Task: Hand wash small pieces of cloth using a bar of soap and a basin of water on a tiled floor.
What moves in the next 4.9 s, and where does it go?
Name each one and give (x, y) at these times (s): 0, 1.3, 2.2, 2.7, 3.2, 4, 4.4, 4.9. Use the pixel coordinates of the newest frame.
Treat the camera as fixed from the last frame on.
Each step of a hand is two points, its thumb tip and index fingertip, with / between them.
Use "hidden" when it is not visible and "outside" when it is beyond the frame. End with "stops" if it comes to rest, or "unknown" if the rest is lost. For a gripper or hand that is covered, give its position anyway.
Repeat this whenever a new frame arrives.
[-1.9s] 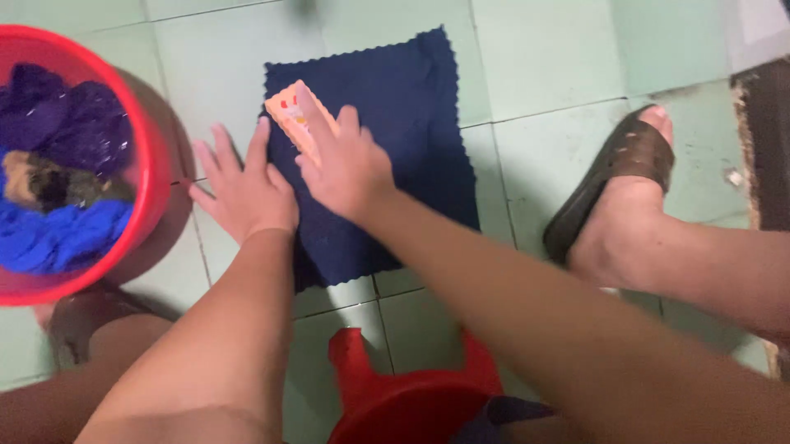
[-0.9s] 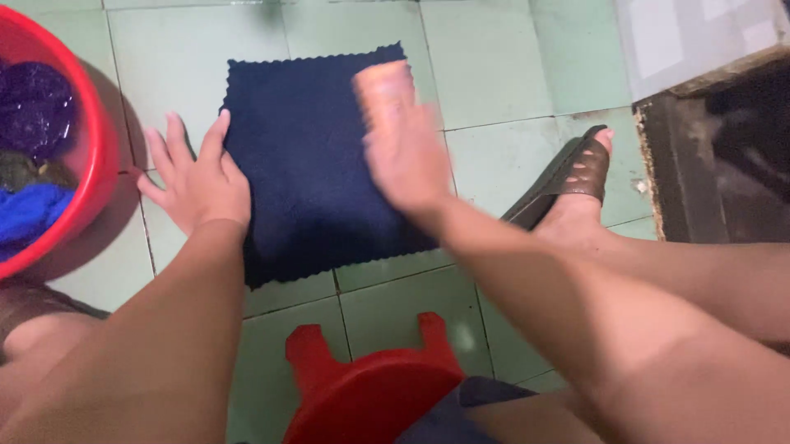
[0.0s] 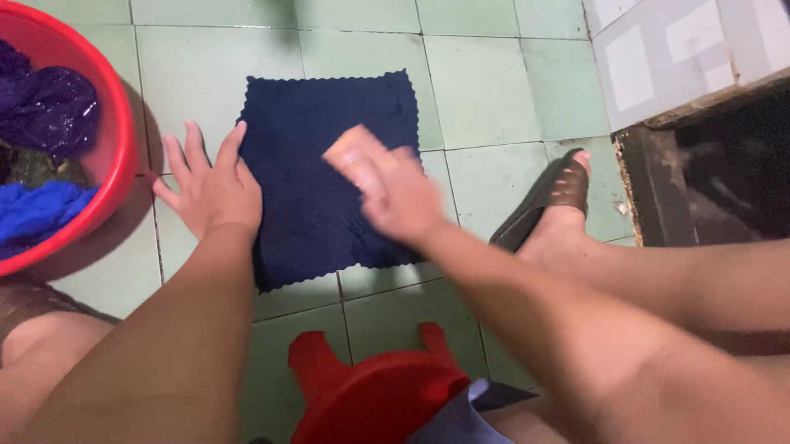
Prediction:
orange scrub brush: (362, 164) (552, 83) stops
navy blue cloth: (331, 179) (334, 209) (369, 9) (330, 34) (332, 112) (306, 46) outside (311, 9)
left hand: (238, 161)/(243, 129) (260, 119)/(253, 123) outside outside outside outside outside outside
right hand: (371, 193)/(365, 134) (331, 189)/(342, 180) outside outside outside outside outside outside

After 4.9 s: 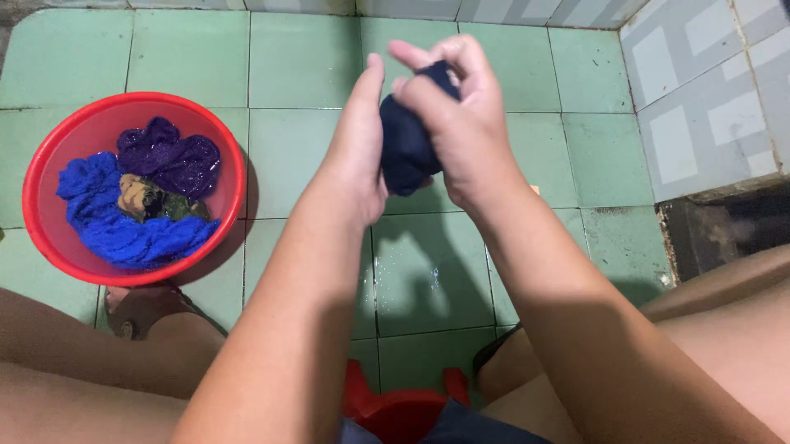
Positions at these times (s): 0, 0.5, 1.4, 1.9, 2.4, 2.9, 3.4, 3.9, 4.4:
navy blue cloth: (411, 133) (413, 141) (422, 153) (404, 139) (361, 135) (366, 145) (362, 172) (356, 160) (343, 138)
left hand: (381, 58)/(436, 92) (356, 98)/(401, 109) (382, 100)/(397, 143) (363, 87)/(415, 104) (340, 82)/(323, 75) (378, 92)/(349, 131) (374, 91)/(343, 129) (344, 77)/(340, 100) (320, 93)/(341, 102)
right hand: (406, 79)/(426, 68) (390, 70)/(390, 110) (437, 72)/(437, 101) (454, 36)/(436, 74) (376, 129)/(368, 86) (356, 183)/(373, 149) (356, 218)/(370, 211) (337, 186)/(353, 198) (280, 152)/(318, 138)

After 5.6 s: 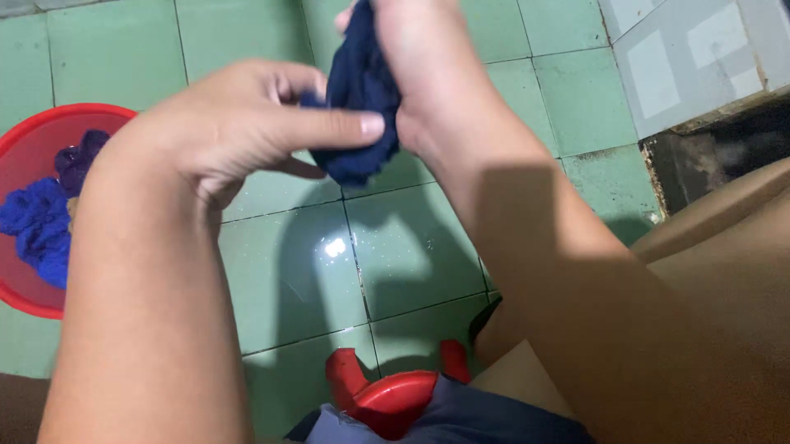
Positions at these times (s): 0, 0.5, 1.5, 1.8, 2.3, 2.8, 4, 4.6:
navy blue cloth: (358, 101) (347, 151) (333, 128) (332, 124) (374, 113) (367, 120) (351, 107) (125, 118)
left hand: (374, 120)/(365, 113) (233, 102)/(377, 89) (374, 154)/(381, 113) (379, 153)/(385, 120) (399, 97)/(384, 102) (354, 82)/(351, 103) (354, 120)/(338, 103) (144, 156)/(124, 149)
right hand: outside/(365, 1) (226, 75)/(298, 86) (237, 72)/(278, 94) (226, 92)/(270, 91) (270, 14)/(304, 68) outside/(337, 56) outside/(330, 59) (155, 57)/(178, 96)

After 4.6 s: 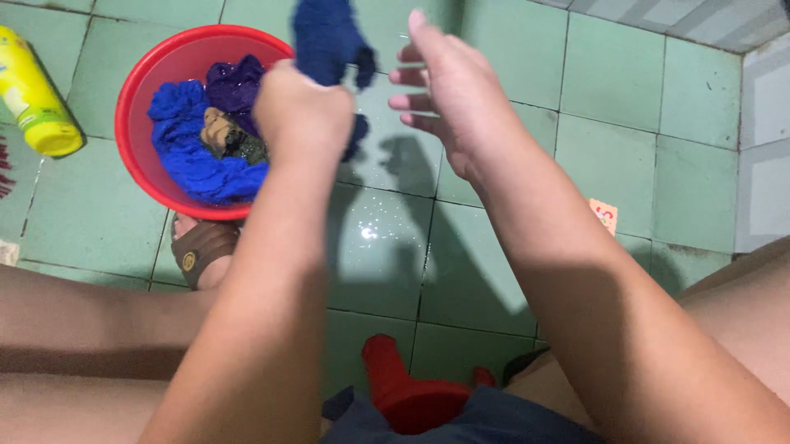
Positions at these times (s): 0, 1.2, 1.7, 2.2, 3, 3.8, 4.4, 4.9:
navy blue cloth: (328, 59) (301, 123) stops
bright blue cloth: (222, 181) (212, 171) (494, 36) (561, 151) (571, 122) (576, 125) (554, 129) (571, 138)
left hand: (338, 93)/(324, 82) (250, 159)/(256, 156) outside (589, 95)/(580, 104) (557, 119)/(550, 95) (600, 107)/(577, 71) (565, 38)/(536, 70) (570, 70)/(577, 74)
right hand: (420, 19)/(401, 56) (337, 144)/(355, 149) (462, 103)/(478, 54) (563, 94)/(558, 106) (602, 82)/(588, 87) (601, 71)/(586, 77) (565, 94)/(591, 57) (565, 81)/(559, 87)

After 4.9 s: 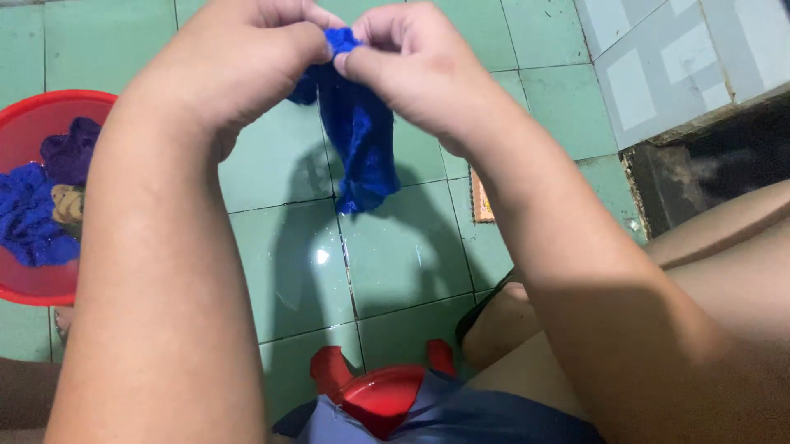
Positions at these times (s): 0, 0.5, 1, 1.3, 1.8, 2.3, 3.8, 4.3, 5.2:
bright blue cloth: (354, 121) (352, 119) (309, 109) (304, 121) (323, 36) (347, 173) (353, 182) (340, 186) (352, 184)
left hand: (331, 48)/(346, 50) (343, 38)/(328, 43) outside (273, 110)/(246, 71) (193, 15)/outside (296, 242)/(290, 238) (276, 139)/(280, 134) (310, 154)/(306, 132) (310, 192)/(281, 159)
right hand: (338, 61)/(340, 67) (345, 53)/(352, 65) (360, 112)/(365, 103) (404, 41)/(385, 44) outside (417, 234)/(413, 227) (417, 125)/(405, 121) (359, 145)/(360, 112) (385, 200)/(408, 153)

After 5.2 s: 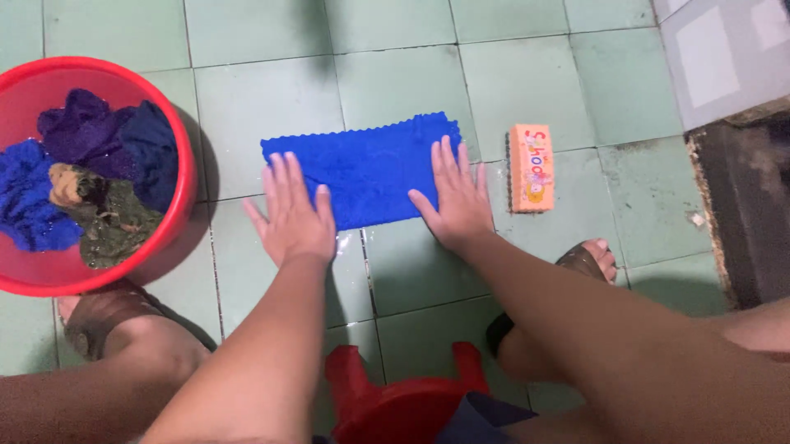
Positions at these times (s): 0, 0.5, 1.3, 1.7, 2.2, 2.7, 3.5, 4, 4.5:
orange scrub brush: (531, 168) (531, 168) (398, 164) (438, 167) (363, 206) (365, 186) (326, 152) (292, 174) (369, 159)
left hand: (321, 190)/(286, 153) (364, 215)/(344, 176) (327, 192)/(287, 158) (316, 195)/(287, 160) (318, 197)/(289, 162) (318, 202)/(287, 167) (299, 201)/(276, 167) (304, 210)/(280, 178) (298, 207)/(277, 170)
right hand: (406, 196)/(432, 141) (371, 224)/(375, 168) (377, 153)/(372, 109) (423, 154)/(434, 114) (359, 211)/(334, 164) (346, 170)/(330, 140) (322, 184)/(308, 134) (307, 198)/(278, 168) (364, 182)/(340, 156)

